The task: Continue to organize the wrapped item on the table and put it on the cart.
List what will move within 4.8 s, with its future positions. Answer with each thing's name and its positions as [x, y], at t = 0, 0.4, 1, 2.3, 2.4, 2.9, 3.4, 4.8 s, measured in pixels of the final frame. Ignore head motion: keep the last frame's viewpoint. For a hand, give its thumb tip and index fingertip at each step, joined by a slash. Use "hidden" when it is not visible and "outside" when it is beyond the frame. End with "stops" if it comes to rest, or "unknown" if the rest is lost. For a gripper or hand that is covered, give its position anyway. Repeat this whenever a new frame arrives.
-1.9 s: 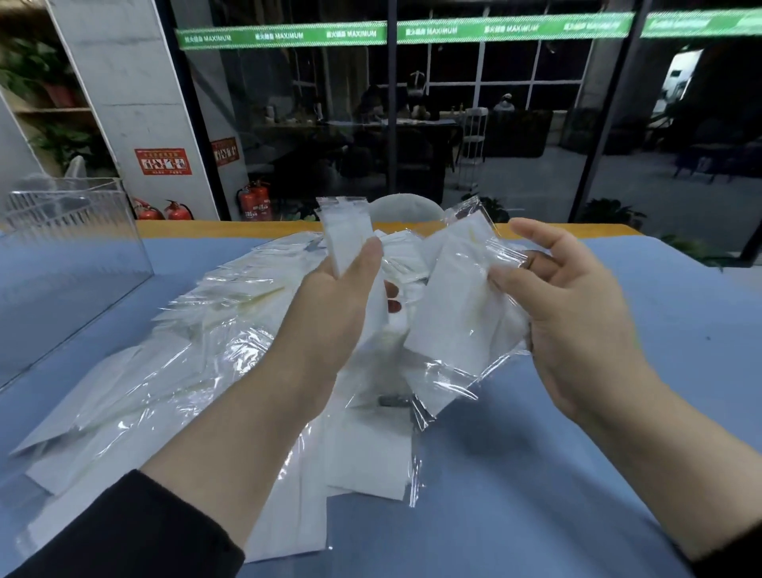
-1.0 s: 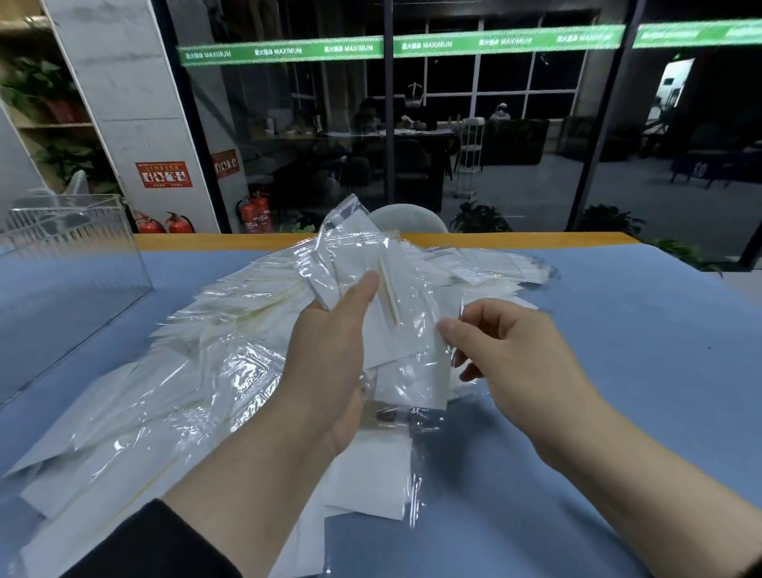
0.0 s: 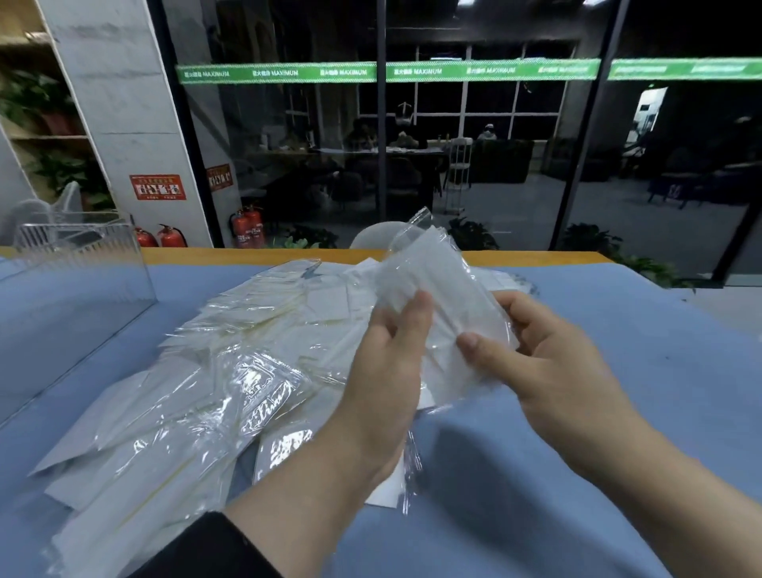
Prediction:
stack of plastic-wrapped white napkin packets: [443, 312] [587, 448] [477, 379] [490, 274] [488, 282] [514, 324] [698, 473] outside
left hand: [425, 283]/[433, 288] [563, 380]/[565, 404] [374, 323]/[377, 312] [364, 305]/[371, 310] [375, 325]/[380, 318] [395, 306]/[395, 287] [622, 369]/[634, 407] outside
right hand: [461, 335]/[455, 314] [583, 467]/[579, 415] [508, 384]/[502, 383] [515, 287]/[507, 284] [511, 294]/[507, 294] [538, 326]/[538, 325] [718, 488]/[717, 409] outside

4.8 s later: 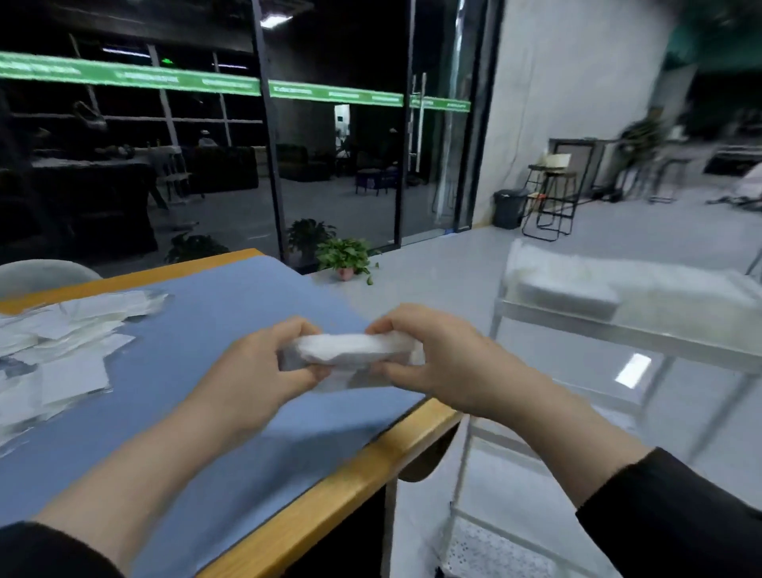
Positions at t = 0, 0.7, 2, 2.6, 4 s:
stack of plastic-wrapped white napkin packets: [350, 356] [692, 221] [604, 254] [653, 246] [615, 261]
left hand: [329, 366]/[322, 359] [587, 281]/[572, 233] [551, 303]/[566, 289] [567, 303]/[565, 280] [558, 303]/[564, 285]
right hand: [377, 367]/[365, 338] [706, 232]/[703, 219] [615, 254]/[614, 250] [666, 249]/[664, 243] [627, 259]/[617, 252]

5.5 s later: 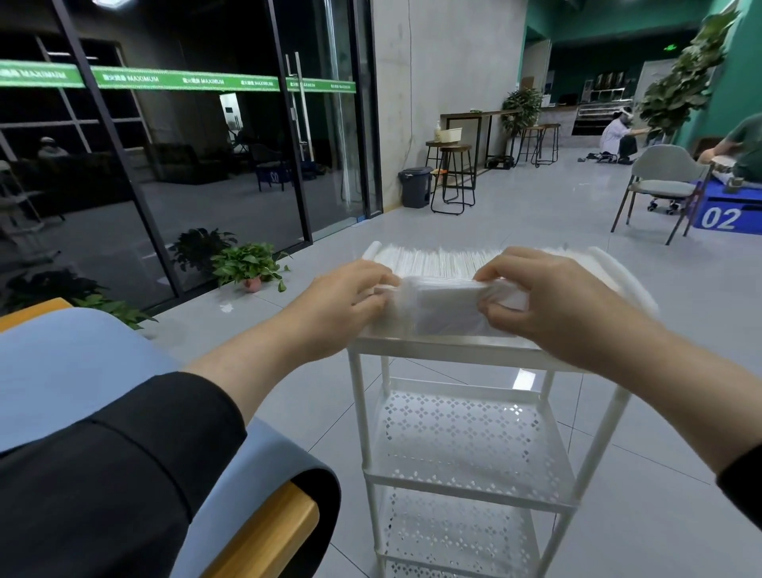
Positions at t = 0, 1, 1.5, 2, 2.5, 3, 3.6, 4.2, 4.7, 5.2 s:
stack of plastic-wrapped white napkin packets: [445, 306] [423, 309] [424, 315] [424, 315] hidden hidden hidden hidden hidden hidden
left hand: [384, 293]/[403, 280] [394, 290]/[394, 263] [393, 302]/[393, 272] [29, 347]/[43, 312] unknown
right hand: [482, 303]/[475, 289] [444, 326]/[452, 278] [440, 333]/[445, 271] [100, 357]/[117, 290] unknown

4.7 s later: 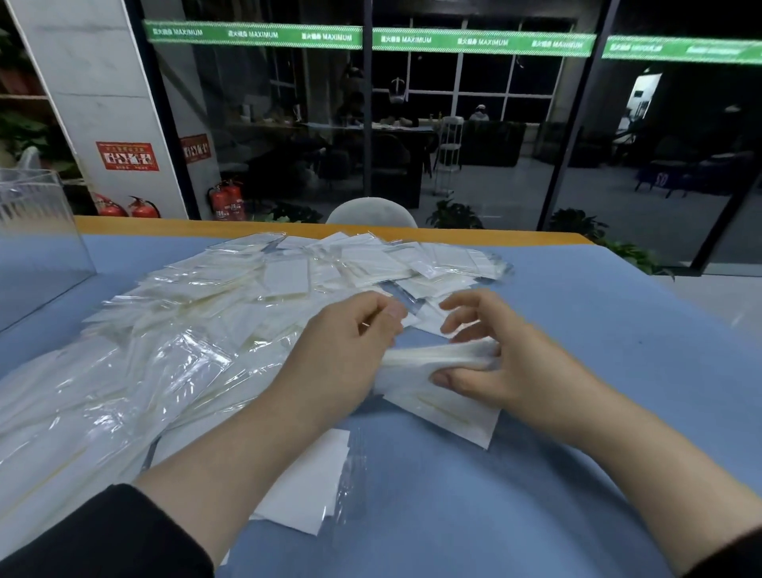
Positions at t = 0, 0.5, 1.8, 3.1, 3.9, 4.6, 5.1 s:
stack of plastic-wrapped white napkin packets: [436, 364] [437, 341] [439, 353] [386, 311] [443, 367] [432, 373] [441, 356]
left hand: [395, 304]/[407, 320] [418, 351]/[423, 322] [391, 344]/[418, 319] [349, 314]/[363, 286] [411, 366]/[422, 343] [390, 369]/[397, 360] [405, 372]/[410, 333]
right hand: [432, 379]/[438, 316] [437, 351]/[441, 331] [458, 351]/[478, 317] [495, 306]/[490, 315] [478, 272]/[451, 305] [505, 316]/[497, 308] [469, 294]/[437, 318]

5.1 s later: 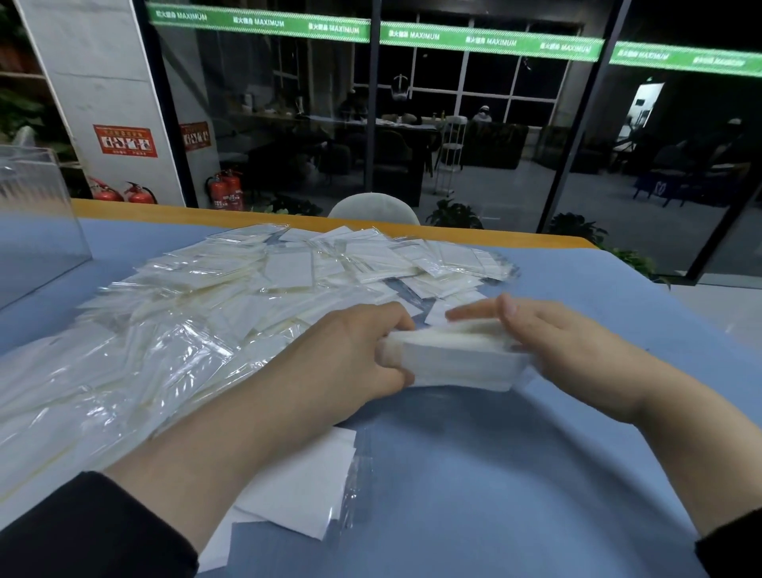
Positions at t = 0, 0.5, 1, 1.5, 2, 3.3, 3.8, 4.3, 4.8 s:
stack of plastic-wrapped white napkin packets: [452, 358] [442, 352] [441, 362] [394, 234] [246, 236] [299, 345] [319, 356] outside outside
left hand: [412, 372]/[419, 333] [424, 364]/[425, 306] [405, 306]/[419, 322] [337, 270]/[344, 259] [197, 273]/[201, 264] [272, 332]/[298, 302] [288, 378]/[282, 362] outside outside
right hand: [486, 294]/[448, 317] [453, 356]/[448, 339] [440, 373]/[440, 330] [446, 268]/[481, 201] [240, 504]/[240, 394] [326, 351]/[324, 277] [325, 368]/[322, 334] [127, 396]/[143, 312] [38, 423]/[31, 327]

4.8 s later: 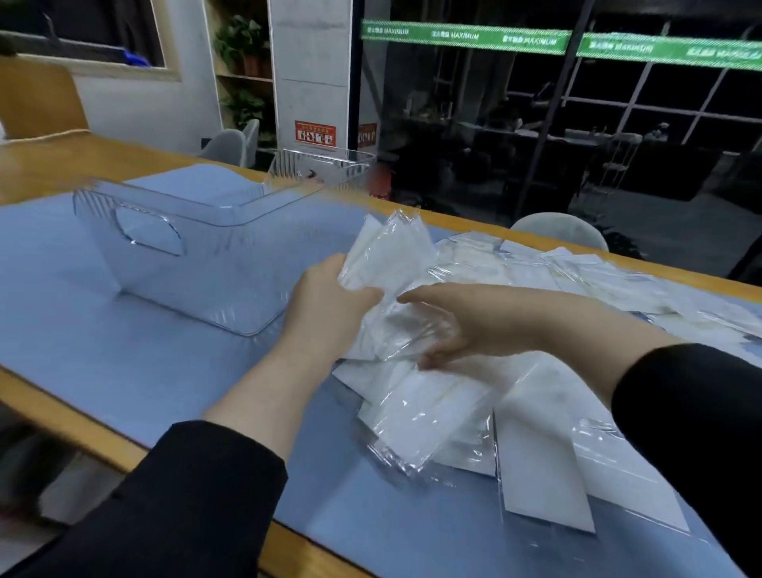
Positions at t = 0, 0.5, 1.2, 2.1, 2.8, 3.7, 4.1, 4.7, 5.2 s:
stack of plastic-wrapped white napkin packets: [383, 265] [365, 251] [372, 218] outside outside outside outside outside hidden
left hand: [379, 290]/[373, 282] [363, 281]/[351, 275] [366, 256]/[352, 245] outside outside outside outside outside outside
right hand: [416, 365]/[395, 292] [387, 358]/[367, 300] [557, 223]/[553, 225] outside outside outside outside outside unknown

